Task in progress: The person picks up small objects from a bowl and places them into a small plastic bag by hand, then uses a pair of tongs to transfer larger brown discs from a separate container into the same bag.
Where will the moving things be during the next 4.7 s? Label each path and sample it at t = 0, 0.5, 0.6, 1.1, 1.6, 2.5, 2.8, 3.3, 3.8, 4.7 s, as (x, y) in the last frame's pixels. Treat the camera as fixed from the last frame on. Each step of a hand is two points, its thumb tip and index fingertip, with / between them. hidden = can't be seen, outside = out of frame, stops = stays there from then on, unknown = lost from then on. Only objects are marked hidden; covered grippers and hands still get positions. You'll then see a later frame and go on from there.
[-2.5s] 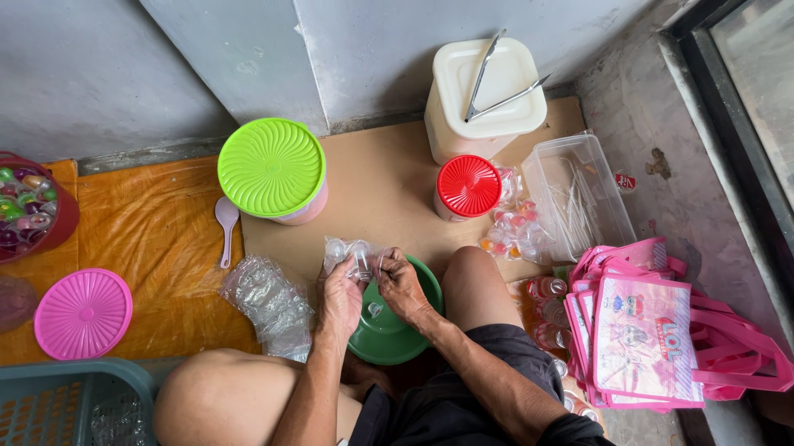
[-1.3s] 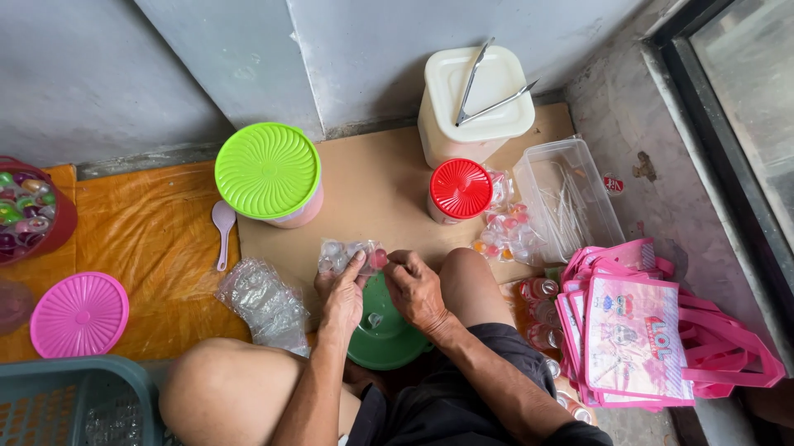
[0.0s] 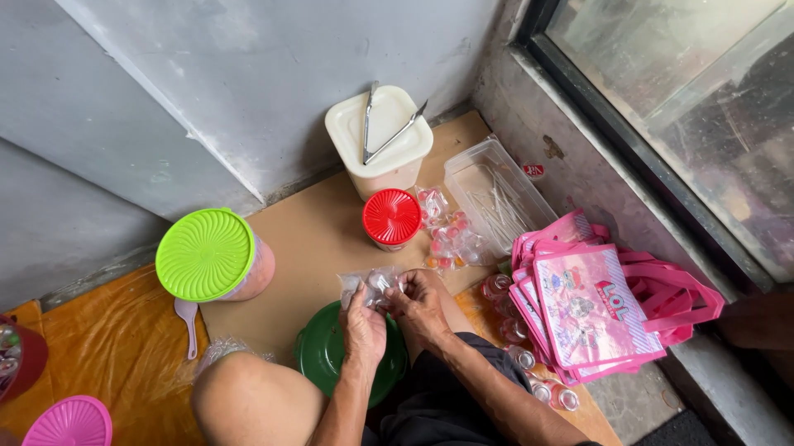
small clear bag of jelly cups: (370, 287) (312, 291) (300, 300) (294, 305) (320, 298) (320, 301) (308, 301) (305, 301) (316, 301) (365, 303)
clear mini jelly cup: hidden hidden hidden (353, 332) (351, 288) hidden hidden hidden hidden hidden
left hand: (367, 282)/(363, 279) (316, 282)/(301, 281) (305, 290)/(289, 291) (296, 295)/(285, 297) (334, 286)/(316, 283) (337, 290)/(314, 286) (323, 292)/(303, 293) (318, 292)/(306, 290) (337, 285)/(313, 283) (362, 307)/(354, 285)
right hand: (387, 289)/(397, 285) (362, 321)/(362, 315) (351, 339)/(361, 333) (345, 334)/(347, 324) (353, 295)/(356, 293) (343, 302)/(344, 301) (406, 261)/(410, 254) (418, 251)/(414, 247) (355, 297)/(358, 306) (380, 286)/(388, 271)

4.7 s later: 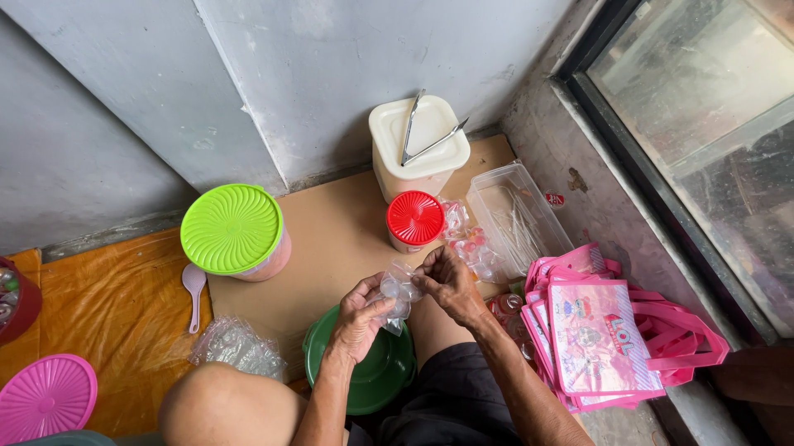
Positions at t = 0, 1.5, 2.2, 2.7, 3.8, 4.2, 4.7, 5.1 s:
small clear bag of jelly cups: (397, 295) (399, 308) (396, 308) (390, 308) (408, 310) (404, 311) stops
left hand: (396, 297)/(389, 275) (399, 285)/(399, 289) (392, 288)/(391, 291) (377, 285)/(378, 292) (398, 296)/(391, 285) (396, 297)/(383, 283) stops
right hand: (414, 280)/(423, 267) (410, 283)/(419, 273) (404, 287)/(414, 280) (410, 282)/(420, 283) (408, 292)/(422, 279) (410, 293)/(421, 279) (404, 299)/(417, 286) (410, 295)/(415, 284)

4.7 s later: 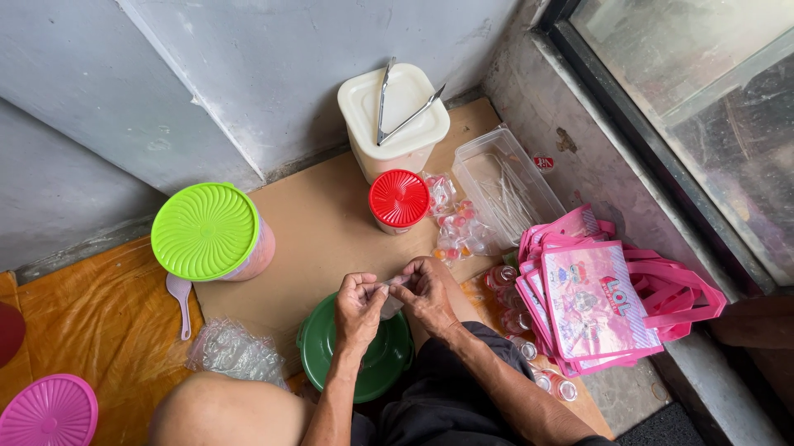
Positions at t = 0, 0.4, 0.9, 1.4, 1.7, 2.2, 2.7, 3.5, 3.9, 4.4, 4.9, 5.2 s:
small clear bag of jelly cups: (391, 300) (391, 302) (398, 302) (405, 303) (459, 233) stops
green plastic bowl: (355, 347) (355, 347) (355, 347) (355, 347) (355, 347) (357, 345) (342, 271) (304, 177) stops
red ribbed lid: (399, 197) (399, 197) (399, 197) (399, 197) (399, 197) (399, 197) (399, 197) (400, 198) (357, 317) (358, 318) (371, 216) (371, 216)
small round tub of brown cookies: (397, 219) (397, 219) (397, 219) (397, 219) (397, 219) (397, 219) (397, 219) (396, 219) (357, 326) (357, 326) (359, 314) (339, 321)
red mini jelly cup: hidden hidden (360, 363) (360, 363) (360, 363) (353, 365) (334, 300) (307, 189) stops
left hand: (385, 289)/(373, 276) (383, 290)/(370, 277) (383, 290)/(360, 281) (355, 281)/(347, 282) (336, 279)/(327, 282) (277, 281)/(273, 287) (247, 290)/(244, 295) (289, 280)/(284, 283) (303, 293)/(308, 305) (301, 293)/(320, 307) (325, 281)/(322, 293) (247, 325)/(223, 297)
right hand: (392, 288)/(404, 273) (398, 284)/(402, 271) (406, 278)/(416, 268) (419, 276)/(431, 269) (492, 236)/(503, 237) (380, 419)/(372, 424) (334, 350)/(324, 329) (416, 207)/(431, 199) (375, 287)/(366, 282) (366, 303)/(366, 288) (395, 260)/(408, 238) (408, 294)/(412, 265)

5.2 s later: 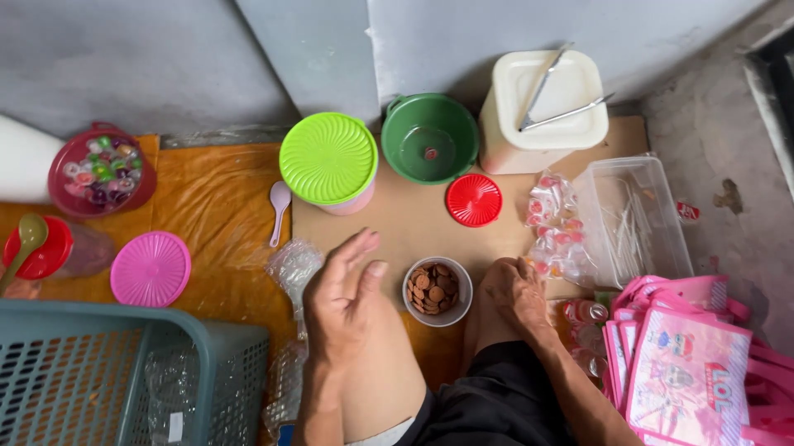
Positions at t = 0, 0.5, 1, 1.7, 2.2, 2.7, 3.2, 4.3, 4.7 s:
small clear zip bag: hidden hidden hidden hidden hidden (281, 345) (386, 321) (469, 321) (474, 309)
left hand: (382, 268)/(368, 232) (312, 291)/(299, 276) (302, 348)/(289, 350) (291, 375)/(282, 388) (292, 362)/(271, 348) (275, 354)/(277, 361) (371, 325)/(355, 299) (475, 307)/(465, 296) (481, 310)/(469, 291)
right hand: (489, 291)/(503, 264) (489, 280)/(507, 265) (487, 280)/(508, 265) (491, 283)/(512, 268) (491, 282)/(512, 268) (489, 279)/(504, 261) (430, 316)/(422, 278) (470, 323)/(480, 316) (475, 317)/(492, 311)

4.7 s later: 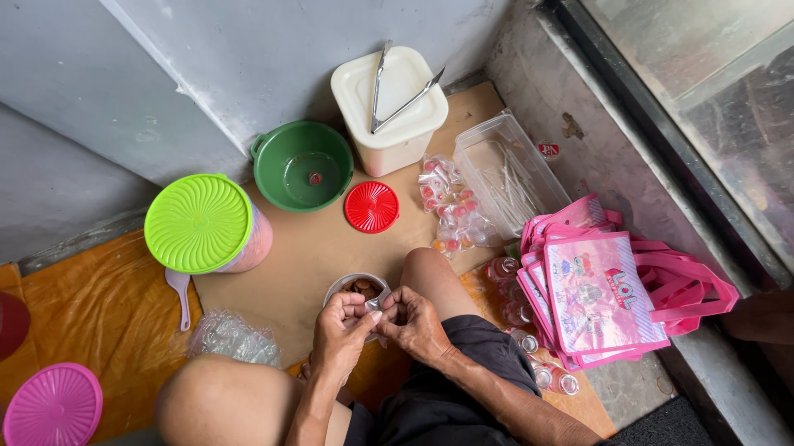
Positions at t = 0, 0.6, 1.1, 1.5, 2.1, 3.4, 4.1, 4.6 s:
metal tongs: (392, 99) (392, 99) (392, 99) (392, 99) (392, 99) (376, 303) (380, 299) (383, 280)
small clear zip bag: (371, 315) (371, 317) (380, 308) (365, 267) (305, 287) (267, 302) stops
left hand: (378, 313)/(365, 299) (365, 313)/(360, 313) (371, 321)/(371, 309) (364, 283)/(370, 286) (301, 270)/(311, 272) (259, 283)/(271, 284) stops
right hand: (373, 322)/(387, 310) (374, 318)/(378, 313) (377, 318)/(383, 305) (378, 278)/(380, 277) (383, 110)/(403, 98) (395, 312)/(394, 306) (384, 306)/(391, 295) (395, 306)/(395, 281)

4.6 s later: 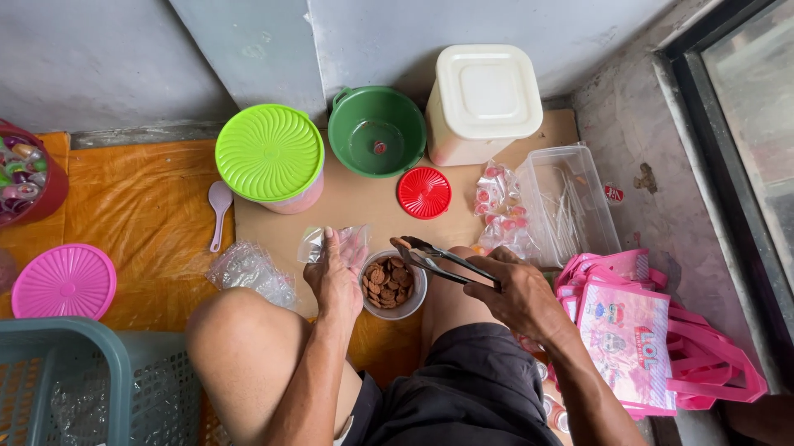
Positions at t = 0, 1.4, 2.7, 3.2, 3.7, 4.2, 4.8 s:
metal tongs: (447, 263) (410, 276) (419, 269) (413, 263) (432, 272) (411, 281) (419, 285)
small clear zip bag: (334, 245) (339, 244) (355, 241) (350, 236) (335, 238) stops
round brown cookie: (401, 244) (357, 239) hidden hidden (352, 232) (357, 232) (359, 233)
left hand: (331, 227)/(341, 231) (340, 234)/(348, 229) (367, 234)/(371, 226) (358, 230)/(361, 223) (346, 232)/(346, 223) (349, 226)/(347, 222) (352, 225)/(350, 223)
right hand: (463, 291)/(465, 267) (432, 296)/(435, 285) (440, 291)/(435, 282) (423, 281)/(418, 262) (445, 298)/(449, 273) (430, 291)/(431, 287) (444, 296)/(445, 293)

